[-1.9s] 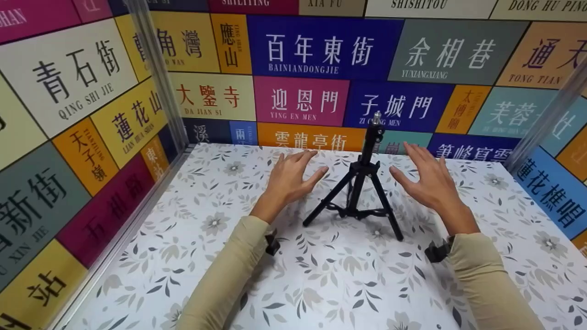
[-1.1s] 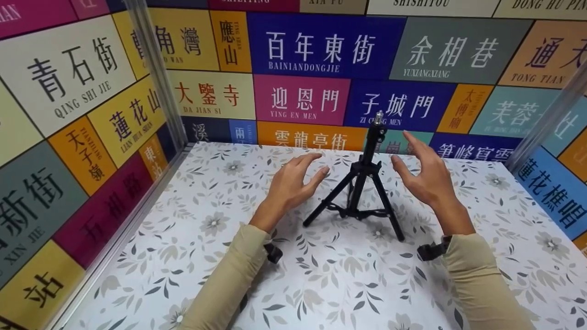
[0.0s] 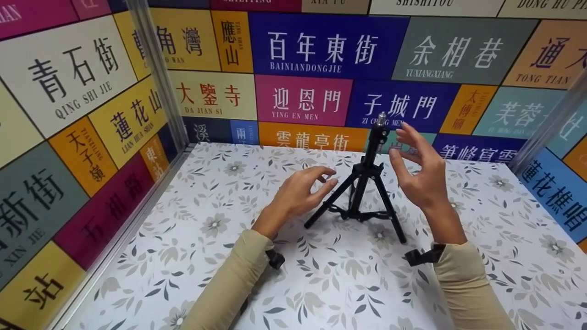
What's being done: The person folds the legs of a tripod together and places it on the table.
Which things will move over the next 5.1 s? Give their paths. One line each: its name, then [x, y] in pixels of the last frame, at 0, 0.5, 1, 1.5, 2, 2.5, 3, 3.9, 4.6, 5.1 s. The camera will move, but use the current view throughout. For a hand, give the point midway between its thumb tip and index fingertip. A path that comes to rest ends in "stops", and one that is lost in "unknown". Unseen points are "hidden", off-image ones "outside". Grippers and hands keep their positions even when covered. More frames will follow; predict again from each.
left hand: [341, 174] [344, 185] [342, 192] [341, 197] [339, 204] [339, 203] [340, 201] [342, 199] [345, 196] [347, 195]
right hand: [402, 136] [396, 137] [393, 133] [388, 132] stops

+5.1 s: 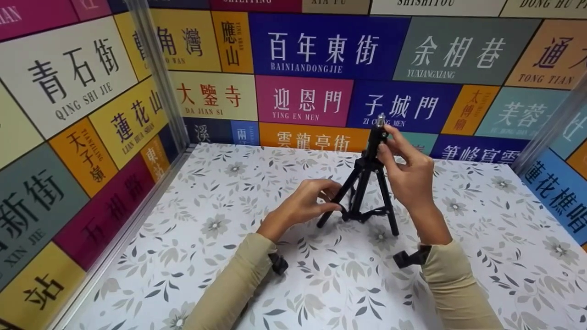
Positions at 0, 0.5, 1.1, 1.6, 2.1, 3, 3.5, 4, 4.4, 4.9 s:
left hand: [348, 196] [348, 196] [350, 194] [351, 193] [353, 192] [355, 190] [356, 189] stops

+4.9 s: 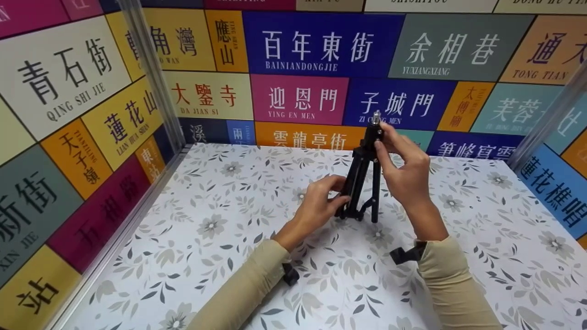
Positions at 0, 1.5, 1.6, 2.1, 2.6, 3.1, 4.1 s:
right hand: [385, 131] [385, 131] [385, 131] [386, 134] [380, 184] [379, 191] [375, 189]

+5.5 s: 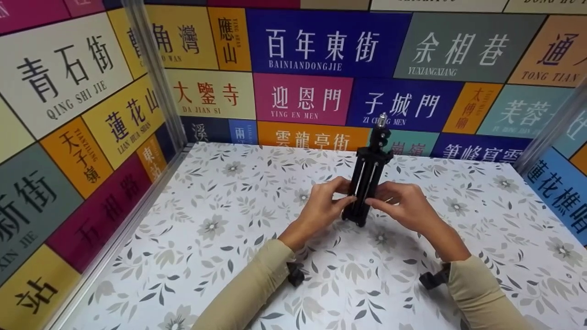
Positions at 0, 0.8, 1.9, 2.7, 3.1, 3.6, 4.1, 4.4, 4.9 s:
left hand: [361, 188] [360, 186] [363, 193] [366, 197] [366, 198] [366, 198] [366, 198] [366, 198] [367, 177]
right hand: [375, 196] [369, 202] [385, 185] [381, 187] [379, 188] [377, 189] [375, 194] [371, 203] [369, 207]

